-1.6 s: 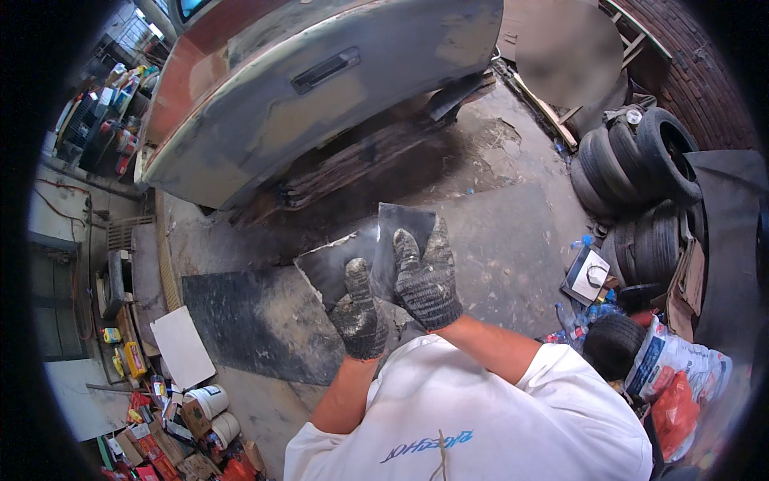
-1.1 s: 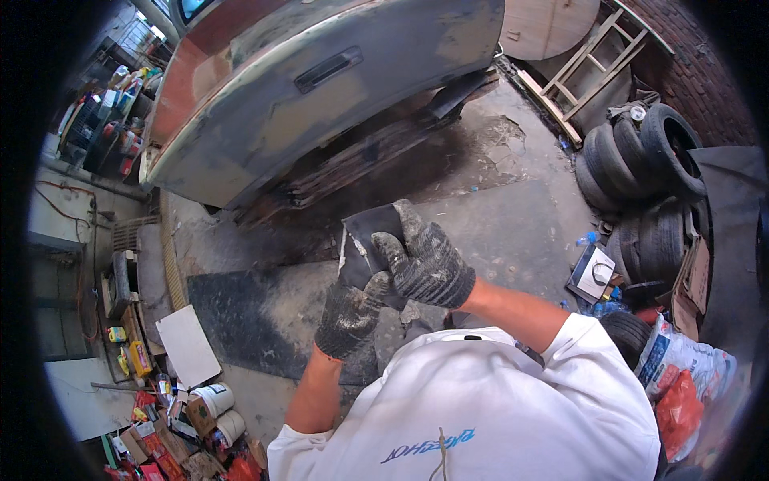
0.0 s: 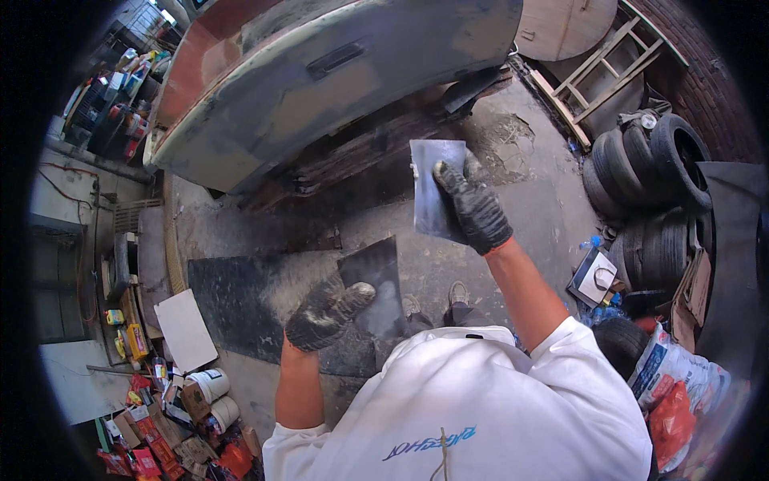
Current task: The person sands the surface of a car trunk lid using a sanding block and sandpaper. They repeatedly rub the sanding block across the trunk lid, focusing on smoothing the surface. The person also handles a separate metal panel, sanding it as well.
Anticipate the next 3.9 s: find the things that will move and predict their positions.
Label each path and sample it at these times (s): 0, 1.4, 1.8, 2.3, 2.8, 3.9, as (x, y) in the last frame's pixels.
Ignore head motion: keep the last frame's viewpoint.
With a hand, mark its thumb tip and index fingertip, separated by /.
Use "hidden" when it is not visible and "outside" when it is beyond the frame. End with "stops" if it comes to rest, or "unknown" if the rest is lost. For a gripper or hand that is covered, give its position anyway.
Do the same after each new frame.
wide rectangular metal putty scraper: (374, 286) (328, 262) (351, 249) (349, 257) (375, 263) (362, 243)
rectangular metal putty scraper: (437, 188) (367, 228) (389, 214) (372, 212) (387, 210) (415, 229)
left hand: (360, 295)/(365, 286) (347, 259)/(345, 236) (329, 268)/(339, 238) (337, 254)/(344, 234) (370, 261)/(357, 229) (310, 251)/(358, 227)
right hand: (435, 170)/(428, 162) (373, 231)/(370, 208) (385, 215)/(381, 189) (375, 219)/(381, 194) (385, 207)/(400, 183) (414, 214)/(414, 204)

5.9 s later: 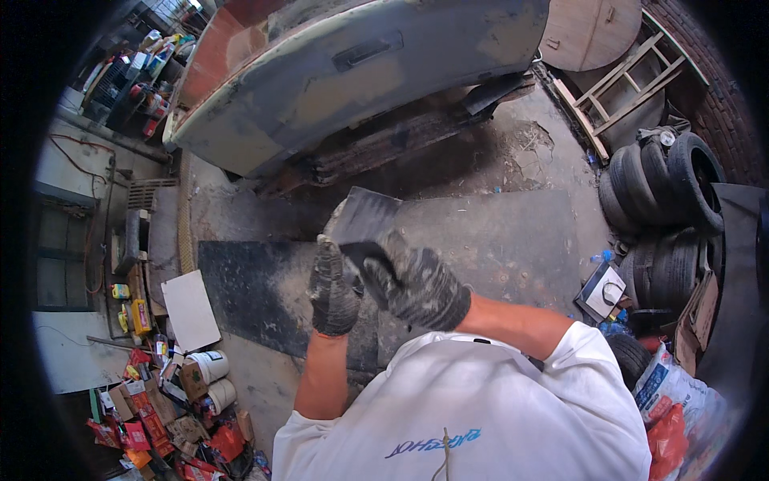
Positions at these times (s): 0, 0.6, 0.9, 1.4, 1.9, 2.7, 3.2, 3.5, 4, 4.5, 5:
wide rectangular metal putty scraper: (364, 220) (353, 232) (360, 237) (356, 242) (359, 224) (361, 233) (392, 259) (382, 231) (370, 246) (385, 250) (358, 241)
rectangular metal putty scraper: (370, 267) (397, 224) (393, 208) (377, 224) (397, 217) (381, 212) (388, 208) (417, 189) (387, 211) (415, 196) (413, 247)
left hand: (352, 267)/(330, 240) (330, 251)/(335, 228) (343, 259)/(350, 223) (384, 269)/(368, 237) (359, 244)/(358, 216) (376, 246)/(368, 213) (360, 257)/(372, 230) (352, 254)/(366, 208) (401, 257)/(399, 232) (372, 252)/(371, 242) (337, 232)/(339, 229)
right hand: (382, 247)/(376, 225) (382, 247)/(381, 233) (398, 209)/(399, 186) (384, 230)/(392, 205) (399, 218)/(399, 196) (390, 211)/(399, 178) (392, 215)/(399, 179) (409, 182)/(424, 160) (392, 211)/(410, 178) (420, 190)/(422, 175) (413, 240)/(409, 228)

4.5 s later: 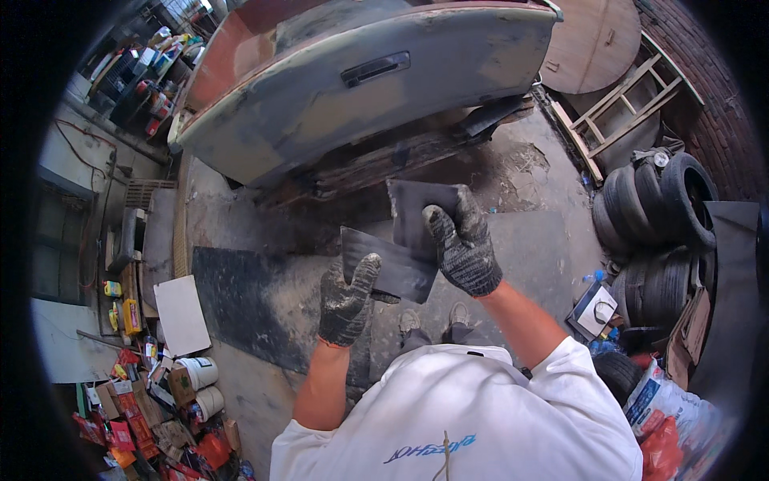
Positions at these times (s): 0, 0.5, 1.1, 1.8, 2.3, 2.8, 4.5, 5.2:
wide rectangular metal putty scraper: (388, 265) (362, 255) (481, 285) (496, 214) (450, 162) (466, 179) (411, 129) (472, 236)
rectangular metal putty scraper: (422, 214) (416, 263) (519, 251) (523, 214) (490, 167) (487, 174) (442, 140) (482, 236)
left hand: (377, 266)/(375, 257) (342, 245)/(344, 243) (470, 267)/(470, 266) (480, 190)/(481, 190) (438, 147)/(435, 151) (455, 173)/(460, 161) (413, 144)/(414, 129) (384, 187)/(380, 180)
right hand: (427, 208)/(429, 194) (416, 256)/(413, 244) (525, 234)/(516, 230) (528, 211)/(526, 206) (490, 162)/(492, 154) (491, 179)/(491, 164) (446, 127)/(449, 130) (484, 235)/(490, 240)

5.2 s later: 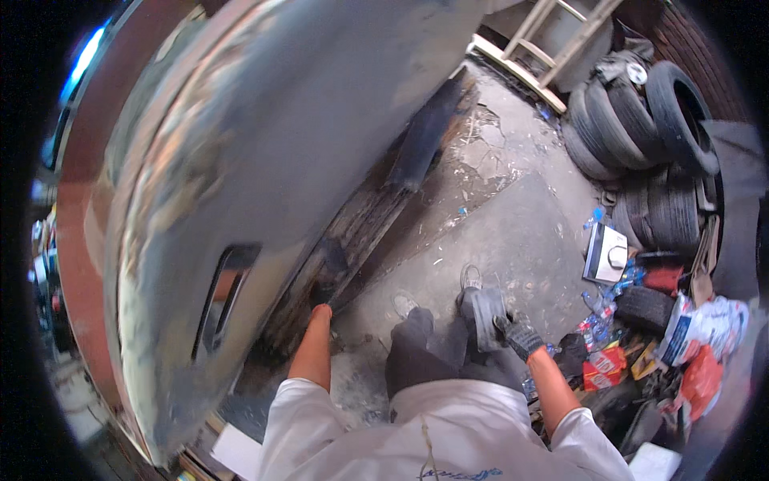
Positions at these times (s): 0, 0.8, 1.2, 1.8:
wide rectangular metal putty scraper: (478, 322) (486, 284) (524, 209) (576, 56)
rectangular metal putty scraper: (490, 316) (496, 282) (529, 199) (582, 54)
small dark putty scraper: (333, 256) (400, 255) (545, 186) (588, 50)
left hand: (337, 281)/(326, 270) (404, 276)/(403, 276) (537, 217)/(518, 215) (573, 71)/(565, 82)
right hand: (494, 320)/(499, 311) (503, 283)/(500, 286) (532, 214)/(532, 199) (581, 67)/(580, 57)

